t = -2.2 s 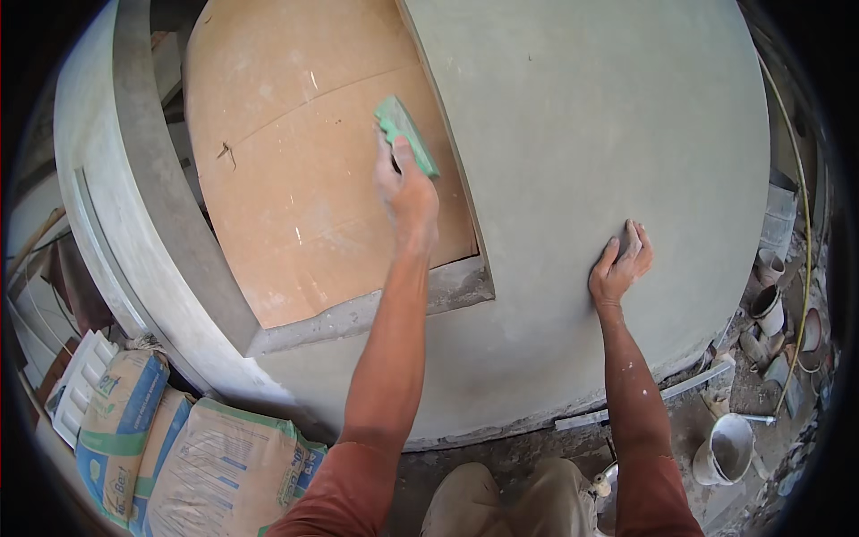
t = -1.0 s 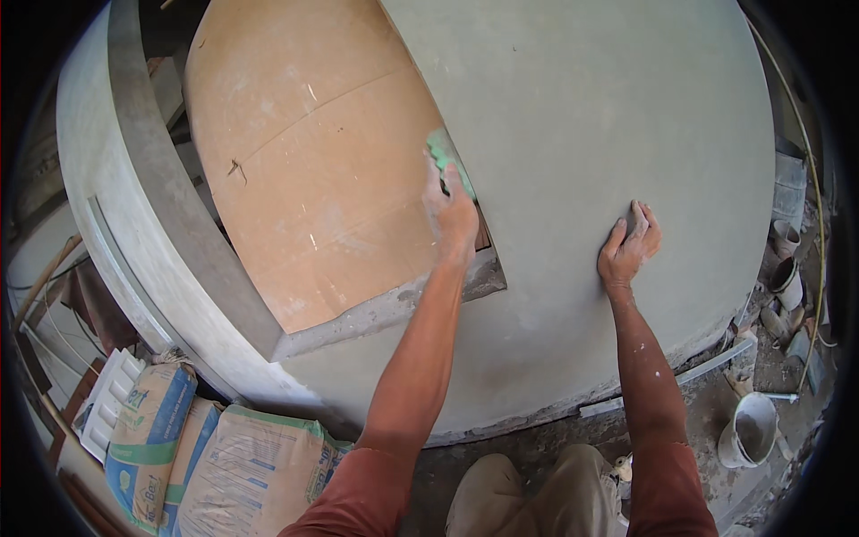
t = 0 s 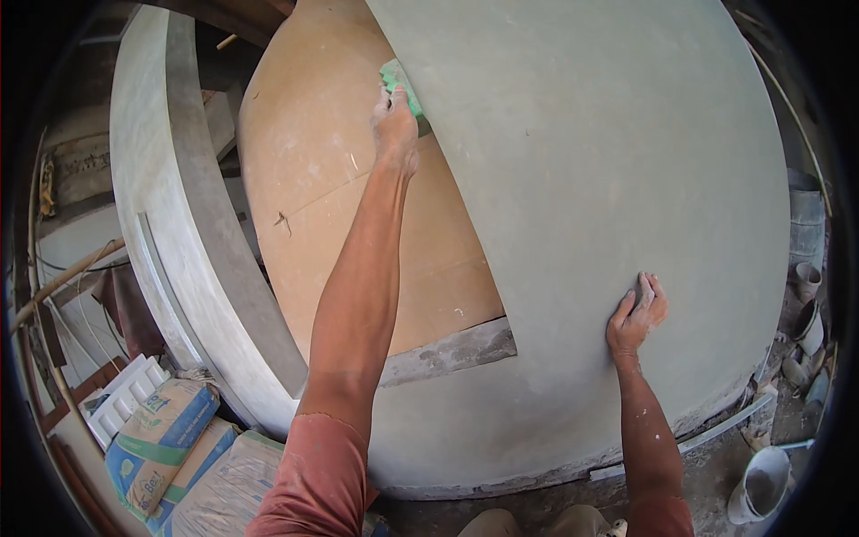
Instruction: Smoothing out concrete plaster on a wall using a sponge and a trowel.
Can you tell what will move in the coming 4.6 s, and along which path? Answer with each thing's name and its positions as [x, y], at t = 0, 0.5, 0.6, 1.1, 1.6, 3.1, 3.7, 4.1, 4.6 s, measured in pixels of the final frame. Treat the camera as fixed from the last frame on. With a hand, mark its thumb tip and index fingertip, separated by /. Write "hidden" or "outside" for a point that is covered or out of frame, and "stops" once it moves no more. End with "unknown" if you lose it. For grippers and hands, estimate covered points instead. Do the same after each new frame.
green ridged sponge: [401, 89] [390, 133] [370, 90] [394, 74] [368, 41] [373, 62] [440, 149] [414, 169] [473, 247]
left hand: [399, 84]/[399, 76] [376, 122]/[381, 115] [356, 76]/[363, 73] [392, 61]/[399, 57] [356, 28]/[364, 25] [358, 52]/[363, 46] [437, 142]/[428, 131] [414, 168]/[410, 158] [475, 252]/[459, 231]

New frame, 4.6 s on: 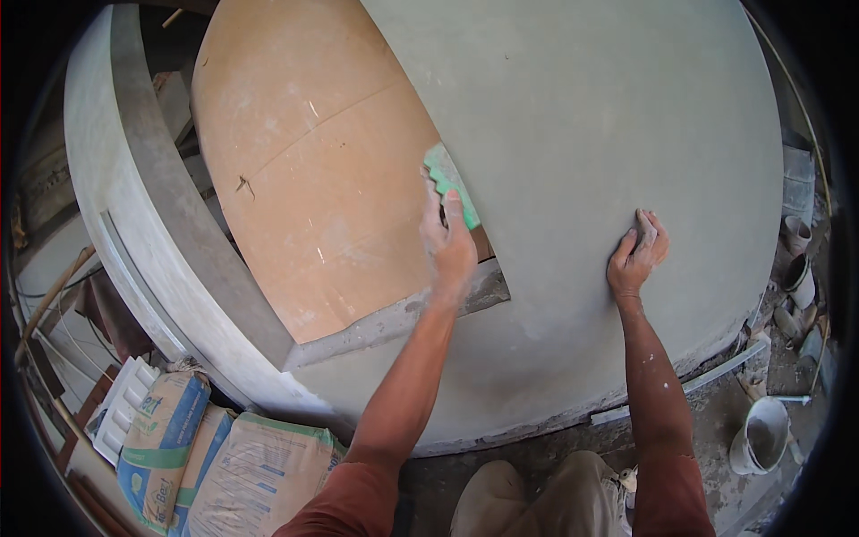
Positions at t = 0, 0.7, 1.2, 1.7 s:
green ridged sponge: [451, 185] [471, 223] [464, 206] [466, 211]
left hand: [455, 191]/[435, 170] [474, 225]/[452, 202] [467, 209]/[445, 187] [461, 208]/[444, 185]

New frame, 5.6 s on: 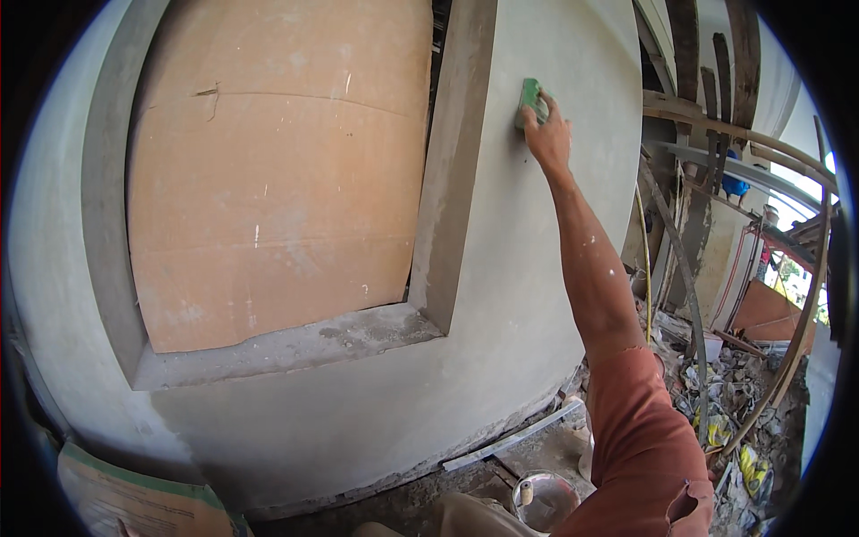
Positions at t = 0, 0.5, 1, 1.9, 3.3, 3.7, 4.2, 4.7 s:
green ridged sponge: [532, 102] [516, 110] [505, 119] [512, 180] [516, 254] [492, 243] [492, 241] [488, 247]
right hand: [527, 103]/[543, 85] [509, 116]/[526, 94] [491, 131]/[510, 106] [499, 198]/[521, 169] [499, 259]/[518, 234] [475, 261]/[494, 231] [478, 261]/[496, 229] [476, 269]/[491, 236]

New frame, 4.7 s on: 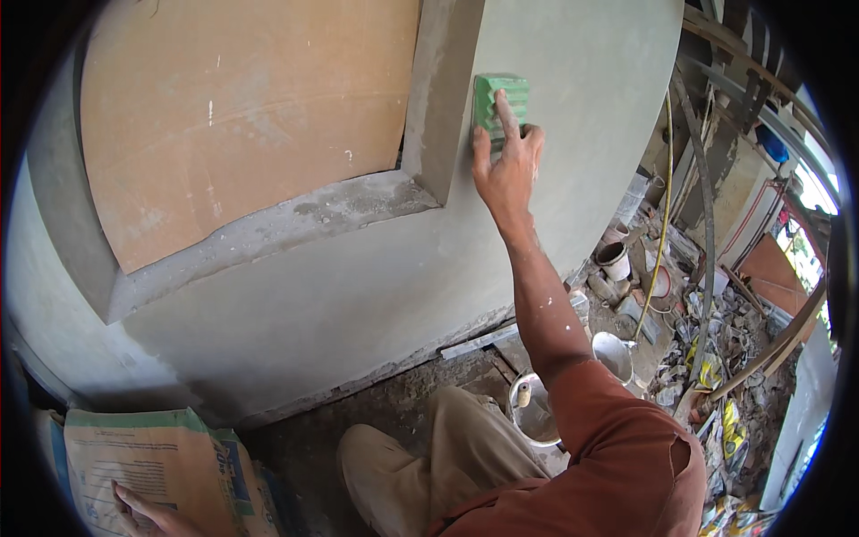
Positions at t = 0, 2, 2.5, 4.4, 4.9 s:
green ridged sponge: [501, 106] hidden [498, 56] [443, 99] [449, 56]
right hand: [485, 131]/[505, 94] outside [481, 75]/[518, 42] [471, 95]/[439, 93] [470, 61]/[431, 57]

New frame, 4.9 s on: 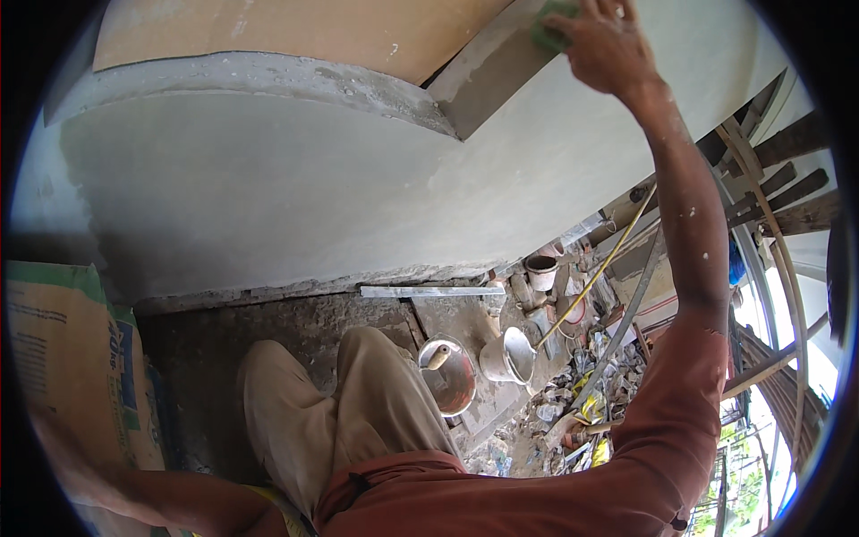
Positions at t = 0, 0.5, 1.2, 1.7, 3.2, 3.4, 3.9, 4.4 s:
green ridged sponge: [554, 26] [535, 15] [508, 158] [554, 92] hidden [654, 68] [537, 148] [557, 104]
right hand: [568, 41]/[538, 16] [559, 38]/[540, 13] [488, 154]/[525, 150] [529, 97]/[566, 91] unknown

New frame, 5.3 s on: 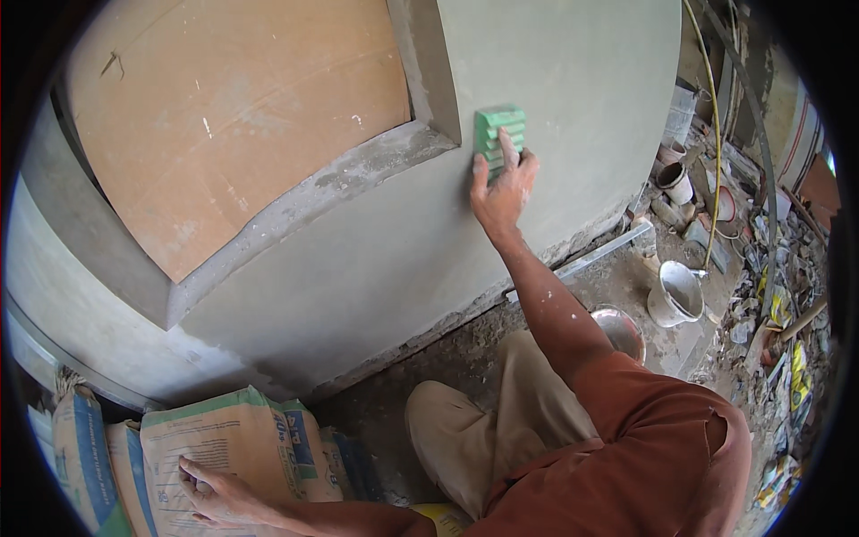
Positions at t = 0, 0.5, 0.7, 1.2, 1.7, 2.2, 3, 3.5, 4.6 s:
green ridged sponge: [499, 137] [546, 193] [553, 247] [458, 342] [448, 374] [469, 369] [468, 358] hidden [445, 358]
wooden-handled metal trowel: [588, 335] [588, 335] [588, 335] [588, 335] [588, 335] [589, 344] [624, 355] [613, 348] [644, 400]
left hand: [181, 458]/[183, 465] [179, 458]/[180, 465] [172, 457]/[173, 463] [255, 390]/[249, 377] [455, 358]/[418, 344] [469, 353]/[429, 350] [467, 341]/[435, 340] unknown
right hand: [484, 158]/[508, 131] [534, 195]/[562, 180] [547, 261]/[570, 246] [471, 358]/[483, 320] [579, 324]/[583, 302] [581, 349]/[589, 327] [629, 350]/[622, 340] [616, 365]/[617, 352] [651, 438]/[659, 427]

